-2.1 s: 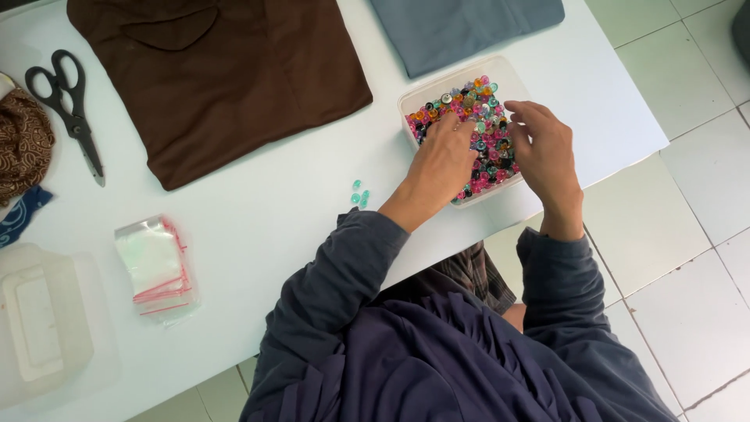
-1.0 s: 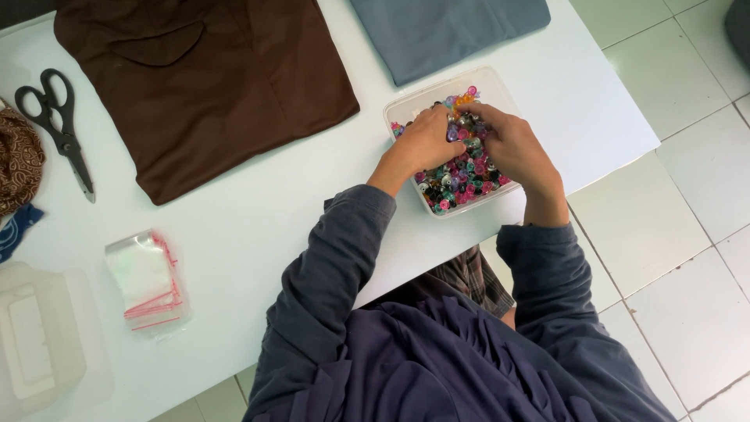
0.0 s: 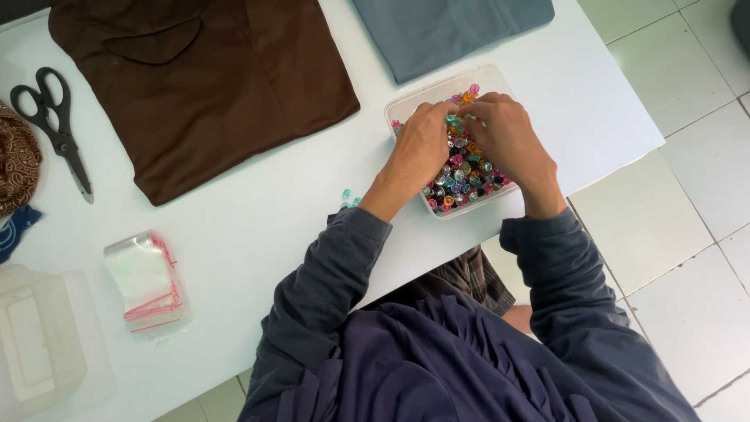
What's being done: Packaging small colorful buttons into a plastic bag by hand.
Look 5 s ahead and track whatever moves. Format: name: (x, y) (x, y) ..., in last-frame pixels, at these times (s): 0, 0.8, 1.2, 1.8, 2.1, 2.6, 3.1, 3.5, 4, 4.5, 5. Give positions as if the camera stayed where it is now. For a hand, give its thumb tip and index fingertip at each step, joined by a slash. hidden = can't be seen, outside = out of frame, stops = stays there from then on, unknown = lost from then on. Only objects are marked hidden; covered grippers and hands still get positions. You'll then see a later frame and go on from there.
translucent teal button: hidden (467, 150) (467, 154) (467, 157) (465, 155) hidden hidden hidden (351, 213) (351, 211) (336, 225)
left hand: (439, 123)/(453, 108) (462, 152)/(466, 132) (465, 162)/(463, 147) (458, 160)/(462, 148) (466, 163)/(468, 147) (458, 154)/(464, 151) (457, 152)/(460, 159) (413, 163)/(422, 153) (342, 215)/(334, 190) (348, 222)/(336, 193) (206, 278)/(186, 255)
right hand: (468, 119)/(461, 112) (467, 149)/(469, 136) (474, 151)/(476, 146) (472, 151)/(475, 142) (469, 149)/(473, 137) (461, 153)/(465, 143) (459, 157)/(466, 146) (436, 171)/(441, 161) (359, 216)/(358, 208) (357, 214)/(353, 206) (234, 266)/(225, 265)

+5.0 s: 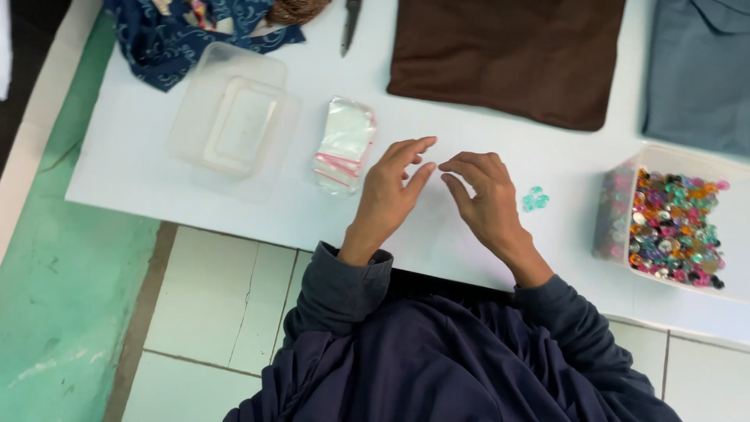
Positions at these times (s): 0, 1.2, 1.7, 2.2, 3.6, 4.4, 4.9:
small clear zip bag with red seal: hidden (347, 134) (358, 128) (486, 166) (575, 204) (578, 200) (573, 193)
left hand: (434, 166)/(434, 139) (325, 154)/(325, 137) (330, 142)/(328, 125) (490, 157)/(488, 156) (591, 203)/(574, 200) (587, 192)/(580, 191) (583, 185)/(581, 183)
right hand: (445, 174)/(442, 167) (356, 168)/(354, 156) (381, 146)/(376, 143) (505, 172)/(501, 167) (598, 197)/(601, 195) (606, 186)/(608, 187) (595, 191)/(597, 189)

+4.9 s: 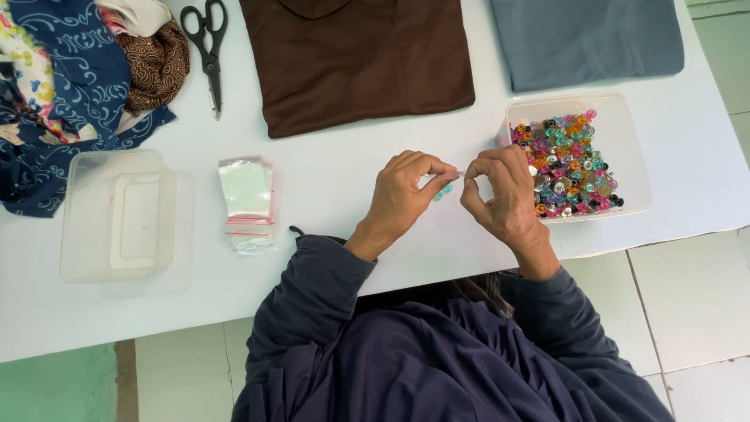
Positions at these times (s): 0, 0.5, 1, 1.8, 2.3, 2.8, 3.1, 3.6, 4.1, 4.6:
small clear zip bag with red seal: (451, 184) (455, 183) (453, 175) (428, 140) (460, 145) (431, 143) (427, 150) (434, 155) (442, 148) (452, 180)
left hand: (454, 174)/(452, 174) (459, 190)/(456, 178) (442, 174)/(432, 187) (443, 175)/(436, 178) (449, 169)/(443, 176) (451, 169)/(446, 170) (448, 177)/(441, 184) (459, 174)/(444, 163) (430, 170)/(432, 153) (454, 206)/(468, 154)
right hand: (469, 174)/(469, 173) (471, 168)/(470, 168) (451, 175)/(454, 178) (452, 171)/(458, 174) (473, 170)/(484, 156) (455, 169)/(458, 169) (452, 178)/(456, 178) (454, 176)/(461, 180) (471, 172)/(454, 174) (482, 178)/(462, 180)

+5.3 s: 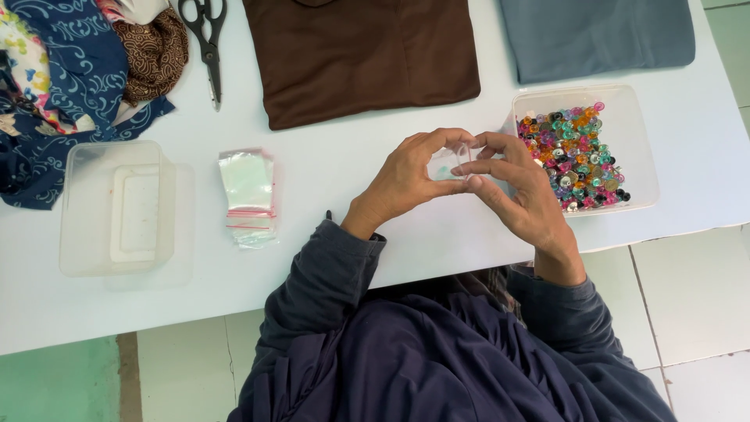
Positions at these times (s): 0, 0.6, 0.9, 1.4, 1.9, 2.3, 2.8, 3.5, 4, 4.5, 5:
small clear zip bag with red seal: (449, 162) (434, 158) (435, 163) (437, 165) stops
left hand: (477, 192)/(472, 140) (452, 185)/(448, 131) (454, 187)/(450, 136) (455, 191)/(450, 138) (457, 194)/(453, 143) stops
right hand: (473, 181)/(457, 170) (491, 156)/(491, 144) (457, 167)/(458, 163) (453, 170)/(456, 166) (475, 160)/(481, 149) (469, 157)/(470, 141) (462, 179)/(460, 173) (474, 176)/(472, 165) (471, 159)/(464, 143) (467, 160)/(459, 153) (456, 173)/(455, 169)

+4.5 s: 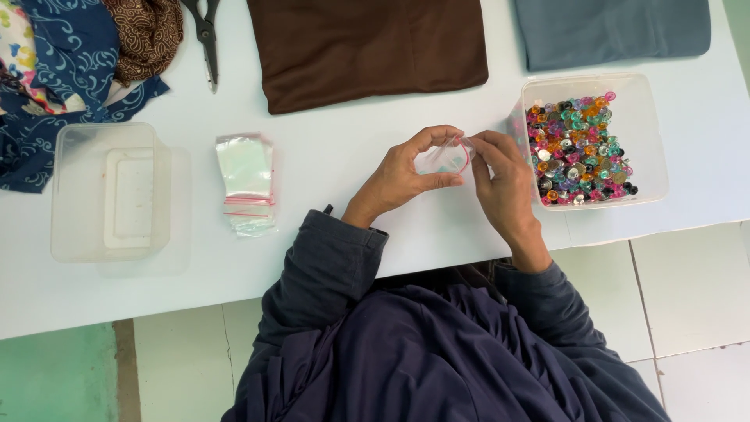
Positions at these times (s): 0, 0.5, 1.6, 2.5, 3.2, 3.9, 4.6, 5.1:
small clear zip bag with red seal: (442, 159) (445, 159) (442, 161) (442, 160) (444, 163) (440, 156) (421, 130) (417, 103)
left hand: (464, 185)/(460, 131) (463, 185)/(460, 136) (464, 185)/(460, 133) (463, 186)/(459, 135) (468, 188)/(464, 135) (462, 180)/(457, 130) (444, 152)/(433, 101) (442, 124)/(426, 73)
right hand: (475, 150)/(467, 143) (462, 163)/(460, 160) (481, 154)/(471, 136) (457, 179)/(467, 174) (481, 149)/(481, 133) (447, 172)/(450, 169) (459, 115)/(464, 106) (453, 88)/(453, 82)

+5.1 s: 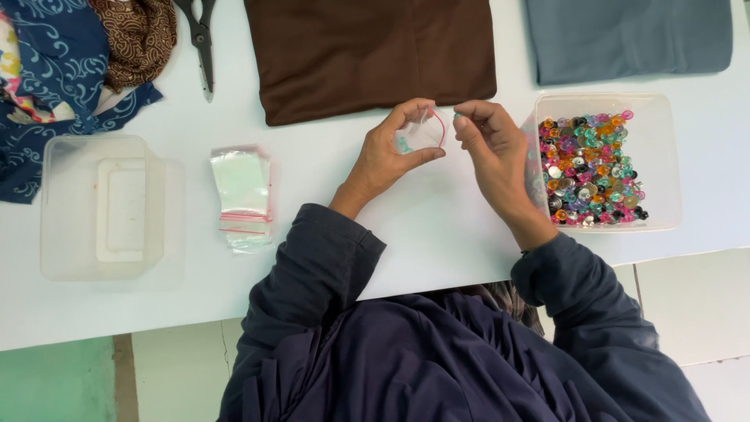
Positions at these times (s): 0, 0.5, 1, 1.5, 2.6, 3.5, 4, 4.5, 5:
small clear zip bag with red seal: (420, 132) (420, 141) (419, 138) (425, 152) (428, 150) (429, 149) (424, 146) stops
left hand: (445, 155)/(431, 101) (445, 163)/(430, 110) (445, 154)/(418, 112) (428, 134)/(429, 132) (433, 140)/(432, 135) (434, 141)/(433, 138) stops
right hand: (459, 121)/(458, 112) (443, 124)/(446, 111) (436, 140)/(448, 114) (451, 126)/(451, 124) (446, 135)/(448, 134) (444, 136)/(445, 137) (446, 138)/(446, 137) stops

